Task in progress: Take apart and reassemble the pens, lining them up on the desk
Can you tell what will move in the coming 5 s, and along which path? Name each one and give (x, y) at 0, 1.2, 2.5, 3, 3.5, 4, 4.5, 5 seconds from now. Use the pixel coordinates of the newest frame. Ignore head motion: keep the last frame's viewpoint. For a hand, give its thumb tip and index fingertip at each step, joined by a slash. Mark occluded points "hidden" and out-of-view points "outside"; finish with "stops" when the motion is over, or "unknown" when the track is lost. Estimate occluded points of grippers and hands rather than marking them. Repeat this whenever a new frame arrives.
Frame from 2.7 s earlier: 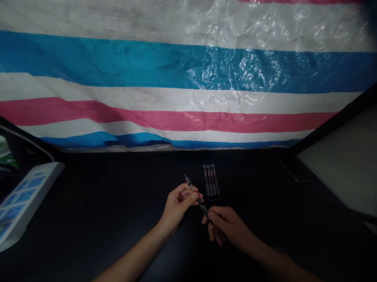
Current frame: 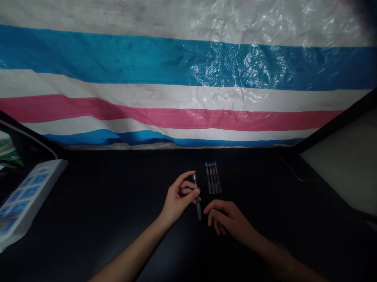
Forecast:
clear retractable pen with gray grip: (197, 197) (193, 189) (202, 184) stops
clear retractable pen with gray grip: (209, 180) (209, 180) (209, 180) (211, 182) (202, 196) (202, 206) (202, 201) (202, 198)
left hand: (201, 190)/(195, 172) (196, 183)/(188, 164) (206, 205)/(207, 196) (204, 199)/(205, 184) (199, 183)/(201, 183) (201, 188)/(202, 190) stops
right hand: (209, 211)/(204, 215) (213, 210)/(206, 211) (210, 202)/(206, 201) (218, 202)/(211, 206) (219, 231)/(211, 235) (205, 215)/(196, 227) (206, 215)/(204, 229) (206, 217)/(211, 224)

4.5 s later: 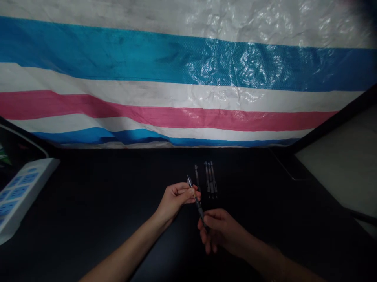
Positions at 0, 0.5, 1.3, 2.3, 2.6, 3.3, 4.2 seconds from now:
clear retractable pen with gray grip: (197, 201) (197, 199) (195, 205) (195, 201) (194, 205) (193, 208) (195, 201)
left hand: (197, 189)/(197, 189) (198, 189)/(196, 190) (197, 187)/(197, 185) (196, 186)/(195, 184) (194, 184)/(193, 184) (186, 178)/(185, 178) (194, 187)/(192, 189)
right hand: (201, 215)/(198, 229) (201, 217)/(206, 225) (199, 223)/(198, 225) (199, 223)/(198, 221) (198, 242)/(198, 236) (198, 252)/(200, 242) (198, 225)/(198, 221)

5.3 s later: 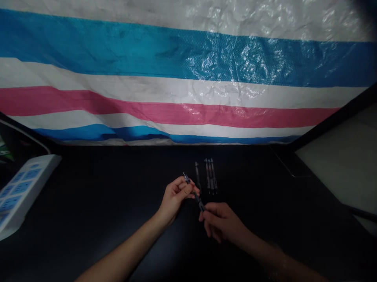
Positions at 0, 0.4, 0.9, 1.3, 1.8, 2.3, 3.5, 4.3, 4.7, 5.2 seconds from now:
clear retractable pen with gray grip: (195, 193) (194, 196) (194, 196) (194, 196) (191, 194) (191, 194) (195, 181) stops
left hand: (194, 185)/(194, 184) (196, 184)/(192, 167) (197, 183)/(193, 170) (195, 182)/(192, 171) (192, 179)/(186, 166) (191, 179)/(185, 168) (194, 187)/(198, 178) (202, 200)/(205, 189) stops
right hand: (199, 212)/(201, 222) (202, 206)/(199, 209) (202, 206)/(199, 210) (201, 207)/(199, 211) (201, 207)/(199, 211) (201, 209)/(199, 212) (212, 198)/(207, 196) (208, 198)/(205, 199) stops

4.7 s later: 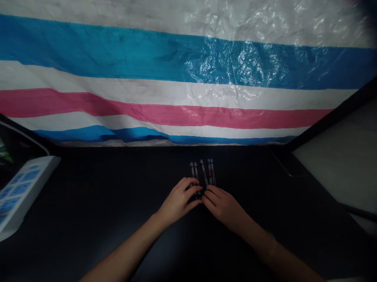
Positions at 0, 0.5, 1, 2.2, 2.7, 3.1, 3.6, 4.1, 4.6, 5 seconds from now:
clear retractable pen with gray grip: (205, 176) (206, 177) (207, 177) (198, 201) (195, 202) (197, 204) (195, 203) (195, 202) (195, 205) (193, 205)
left hand: (201, 200)/(204, 189) (201, 200)/(204, 189) (201, 200)/(204, 189) (190, 177)/(194, 182) (190, 179)/(192, 185) (195, 186)/(195, 192) (194, 183)/(194, 188) (193, 183)/(194, 188) (194, 183)/(194, 189) (189, 179)/(190, 184)
right hand: (205, 200)/(203, 201) (206, 199)/(204, 201) (206, 199)/(202, 201) (214, 243)/(202, 248) (199, 209)/(192, 221) (195, 230)/(206, 223) (200, 211)/(196, 221) (198, 224)/(199, 221) (199, 219)/(194, 224) (198, 239)/(204, 231)

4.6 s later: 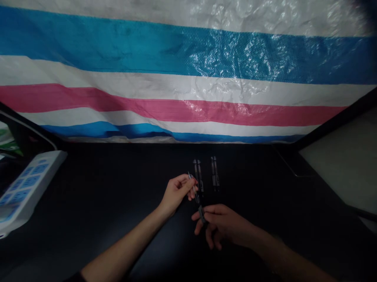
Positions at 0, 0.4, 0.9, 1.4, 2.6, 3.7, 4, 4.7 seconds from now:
clear retractable pen with gray grip: (198, 200) (196, 200) (194, 201) (196, 199) (194, 195) (195, 195) (195, 193) (194, 191)
left hand: (197, 179)/(197, 185) (192, 174)/(193, 180) (183, 168)/(185, 173) (194, 180)/(196, 185) (189, 178)/(192, 182) (188, 178)/(191, 181) (189, 177)/(195, 182) (197, 181)/(192, 166)
right hand: (201, 214)/(196, 219) (200, 234)/(207, 226) (200, 232)/(206, 224) (200, 214)/(206, 220) (202, 207)/(202, 217) (201, 210)/(208, 220) (202, 208)/(205, 222) (205, 202)/(203, 206)

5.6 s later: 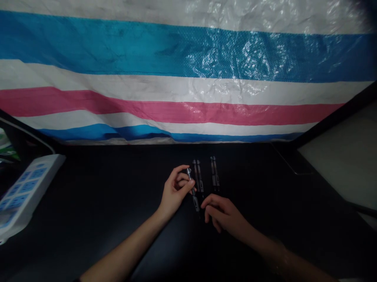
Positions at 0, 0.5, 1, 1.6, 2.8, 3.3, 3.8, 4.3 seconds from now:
clear retractable pen with gray grip: (193, 190) (192, 189) (191, 188) (190, 186) (194, 178) stops
left hand: (195, 181)/(189, 167) (193, 179)/(187, 165) (193, 179)/(186, 165) (190, 176)/(183, 163) (188, 181)/(196, 172) (186, 183)/(194, 177) (203, 207)/(214, 198) (213, 220)/(219, 217)
right hand: (205, 207)/(203, 210) (205, 209)/(203, 210) (206, 209)/(203, 211) (205, 210)/(203, 212) (205, 209)/(203, 213) (223, 192)/(212, 183) (214, 193)/(209, 194) (228, 187)/(225, 187)

